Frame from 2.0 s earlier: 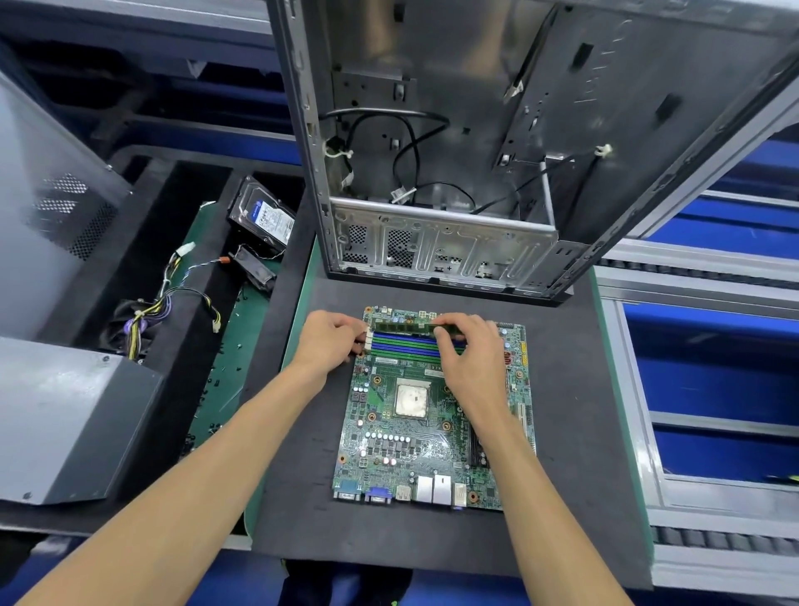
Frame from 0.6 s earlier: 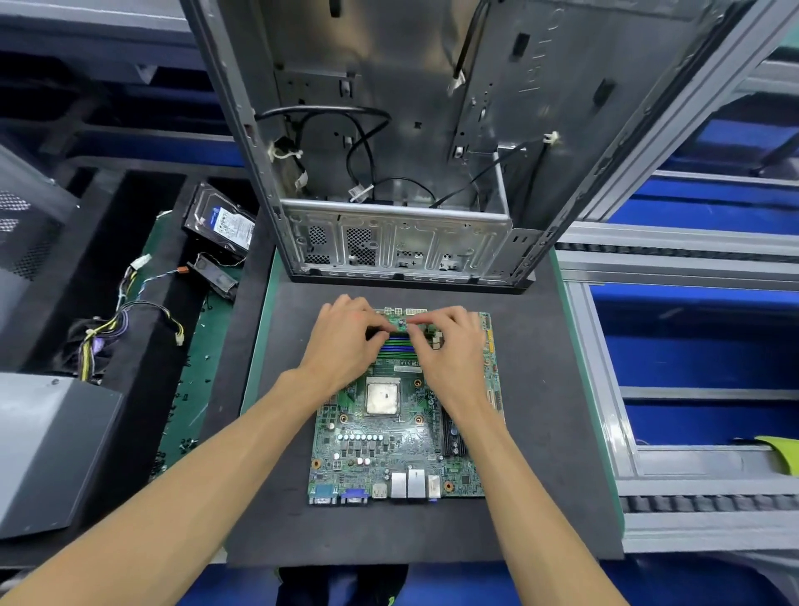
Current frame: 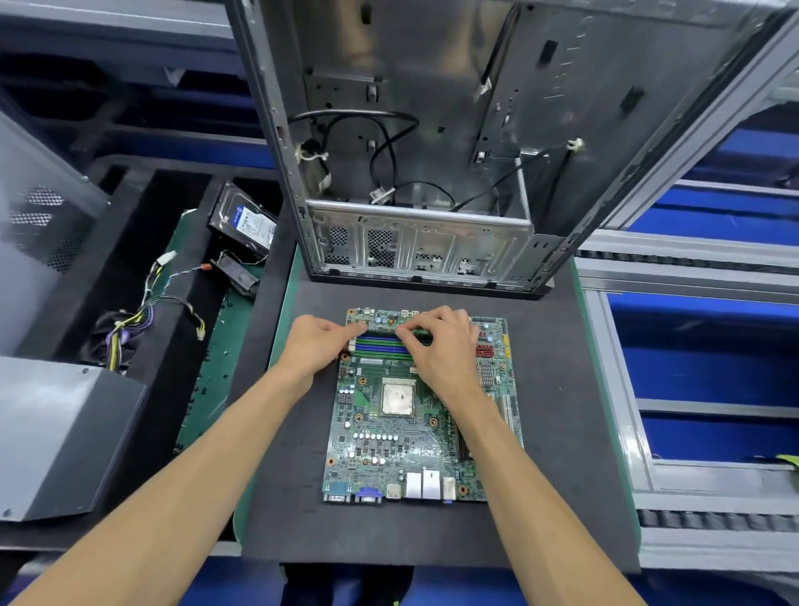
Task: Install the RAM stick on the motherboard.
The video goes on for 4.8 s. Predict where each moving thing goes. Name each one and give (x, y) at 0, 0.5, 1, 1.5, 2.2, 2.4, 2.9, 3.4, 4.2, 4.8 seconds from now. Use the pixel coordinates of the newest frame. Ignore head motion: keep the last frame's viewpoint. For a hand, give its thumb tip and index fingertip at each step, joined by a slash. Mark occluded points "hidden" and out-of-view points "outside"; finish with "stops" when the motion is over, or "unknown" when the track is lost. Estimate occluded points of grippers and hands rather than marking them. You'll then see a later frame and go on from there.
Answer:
green RAM stick: (388, 332) (386, 334) (418, 331) (419, 328) (418, 328) (419, 326) (415, 329) (414, 333) (404, 338) (404, 338)
left hand: (365, 320)/(351, 343) (365, 324)/(356, 332) (446, 324)/(438, 335) (448, 323)/(430, 335) (450, 327)/(433, 337) (452, 327)/(432, 337) (440, 328)/(438, 335) (438, 328)/(441, 330) (372, 330)/(375, 319) (193, 335)/(212, 328)
right hand: (396, 326)/(397, 326) (396, 325)/(398, 325) (466, 336)/(462, 350) (454, 329)/(467, 359) (457, 331)/(458, 349) (461, 330)/(464, 354) (455, 330)/(458, 345) (457, 329)/(459, 346) (443, 309)/(436, 308) (248, 308)/(239, 310)

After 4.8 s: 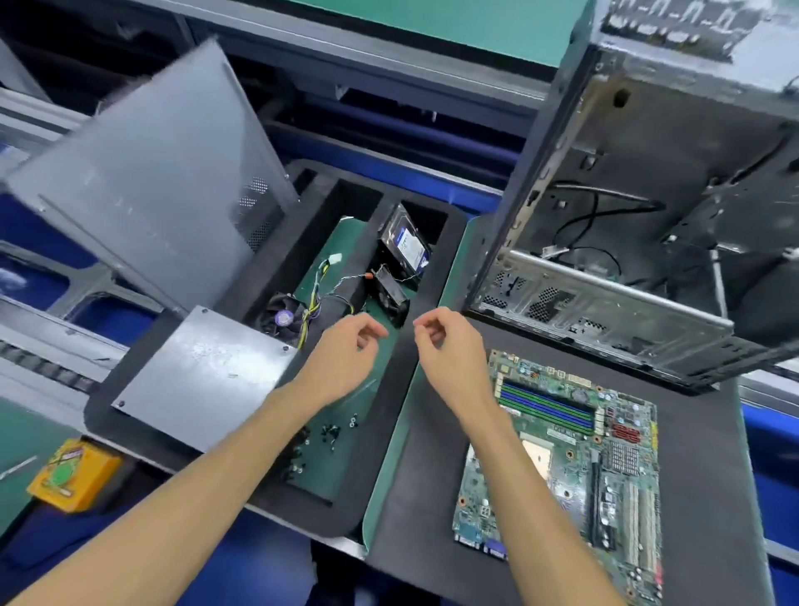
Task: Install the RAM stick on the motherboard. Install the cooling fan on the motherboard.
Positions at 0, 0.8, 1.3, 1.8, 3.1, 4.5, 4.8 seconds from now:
black CPU cooling fan with purple label: (283, 319) (283, 319) (283, 319) (281, 295) (289, 245) (487, 372) (524, 404)
power supply cable bundle: (313, 306) (285, 275) (223, 201) (223, 201) (327, 291) (360, 317) (360, 317)
left hand: (367, 338)/(383, 336) (274, 296)/(290, 288) (243, 275)/(260, 282) (245, 263)/(263, 264) (282, 216)/(273, 216) (499, 355)/(523, 338) (547, 391)/(569, 373)
right hand: (421, 328)/(414, 328) (304, 287)/(304, 280) (268, 341)/(287, 298) (260, 313)/(287, 276) (322, 311)/(342, 284) (567, 349)/(529, 342) (579, 376)/(540, 374)

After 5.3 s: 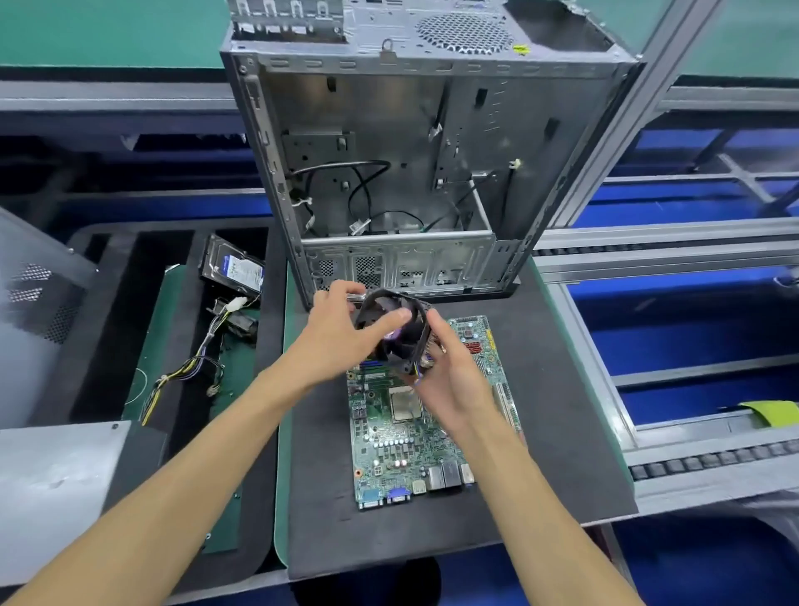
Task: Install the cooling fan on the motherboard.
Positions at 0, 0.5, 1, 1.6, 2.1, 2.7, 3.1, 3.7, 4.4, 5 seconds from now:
black CPU cooling fan with purple label: (392, 330) (398, 316) (432, 351) (431, 334) (407, 351) (412, 386) (412, 389) (412, 393) stops
left hand: (412, 316)/(369, 293) (420, 360)/(402, 283) (417, 390)/(445, 302) (444, 384)/(416, 298) (418, 397)/(408, 318) (416, 427)/(415, 349) (418, 431)/(414, 350) (419, 435)/(413, 357) (331, 347)/(342, 339) outside
right hand: (422, 312)/(397, 313) (476, 319)/(442, 326) (459, 325)/(422, 328) (464, 328)/(425, 325) (499, 346)/(481, 347) (479, 364)/(464, 363) (476, 365)/(460, 364) (471, 367)/(456, 365) (406, 340)/(393, 339) (26, 576)/outside

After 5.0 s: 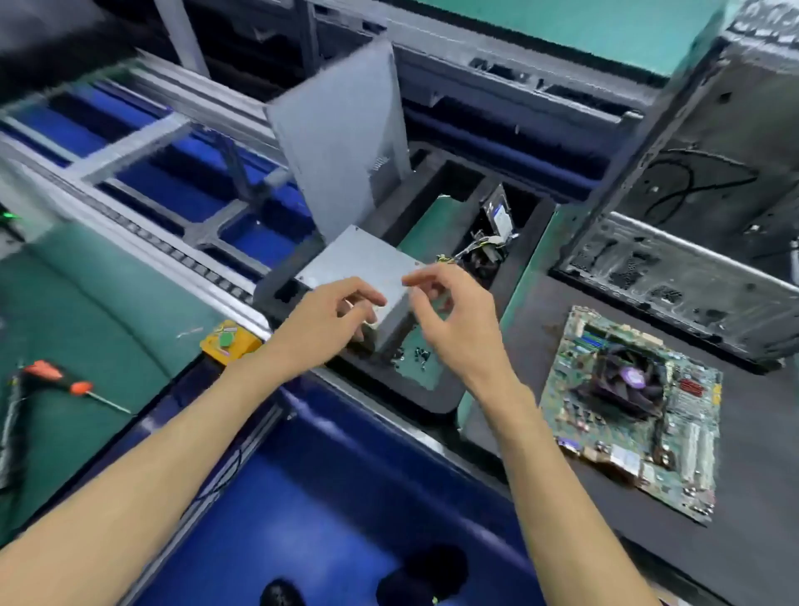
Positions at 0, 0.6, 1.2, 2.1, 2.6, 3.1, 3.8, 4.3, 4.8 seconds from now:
orange and black screwdriver: (65, 381) (65, 381) (66, 383) (92, 300) (276, 314) (654, 477) outside outside (794, 370)
left hand: (367, 308)/(384, 307) (19, 435)/(44, 422) outside outside/(11, 364) (194, 360)/(207, 361) (496, 445)/(519, 459) (676, 425)/(687, 366) (654, 423)/(662, 361) (652, 422)/(661, 363)
right hand: (414, 293)/(405, 284) (75, 393)/(64, 392) (45, 396)/(64, 381) (22, 317)/(50, 319) (207, 336)/(225, 327) (614, 494)/(624, 482) outside (792, 367)/outside (787, 358)/outside

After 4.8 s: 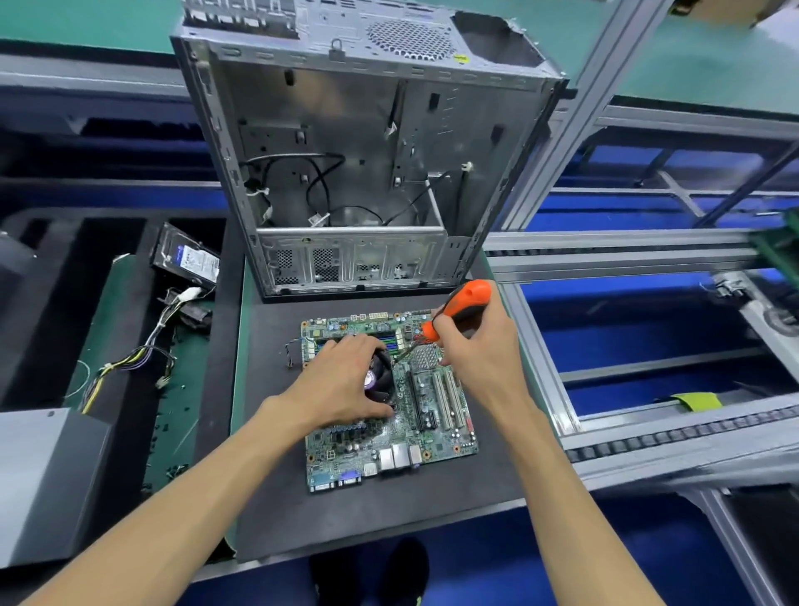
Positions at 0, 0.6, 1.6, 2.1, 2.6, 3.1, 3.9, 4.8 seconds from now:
orange and black screwdriver: (451, 315) (435, 309) (427, 324) (425, 332) (440, 332) (442, 324) (417, 345) (457, 305)
left hand: (397, 412)/(384, 347) (398, 411)/(384, 346) (409, 405)/(378, 351) (393, 422)/(373, 359) (396, 417)/(376, 357) (395, 417)/(375, 358) (393, 420)/(373, 359) (395, 413)/(376, 351)
right hand: (434, 318)/(450, 311) (414, 308)/(454, 302) (416, 300)/(449, 290) (428, 312)/(439, 306) (449, 323)/(465, 318) (437, 324)/(452, 320) (431, 324)/(454, 329) (440, 330)/(450, 324)

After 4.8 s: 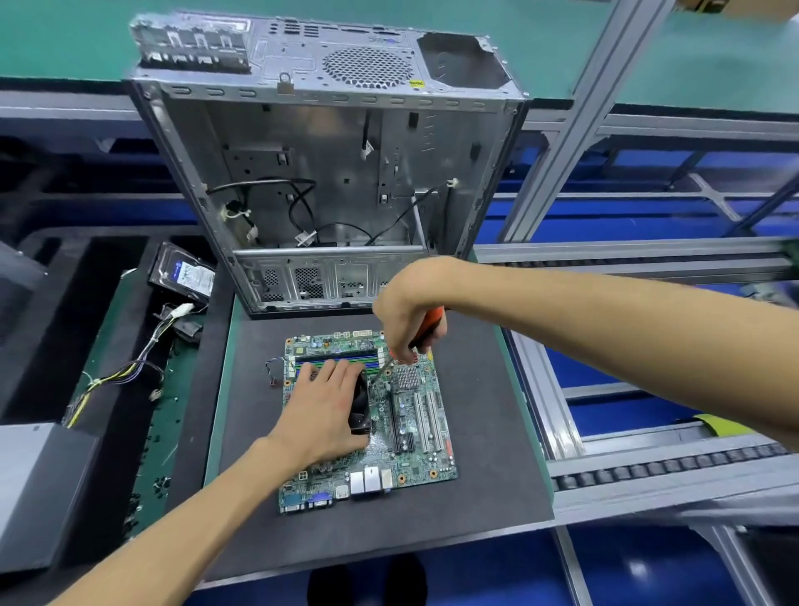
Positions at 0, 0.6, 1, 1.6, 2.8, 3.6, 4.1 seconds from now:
black CPU cooling fan with purple label: (358, 401) (362, 402) (361, 401) (362, 400) (340, 406) stops
orange and black screwdriver: (424, 330) (424, 344) (406, 354) (380, 368) (350, 344) (315, 378) (315, 383)
left hand: (368, 436)/(355, 371) (370, 432)/(360, 364) (368, 434)/(356, 372) (370, 430)/(360, 364) (333, 420)/(266, 375) (322, 425)/(282, 437) (319, 425)/(281, 436)
right hand: (408, 354)/(417, 349) (403, 354)/(420, 356) (380, 347)/(380, 343) (390, 343)/(393, 340) (348, 344)/(365, 334) (312, 385)/(329, 370) (313, 388)/(325, 370)

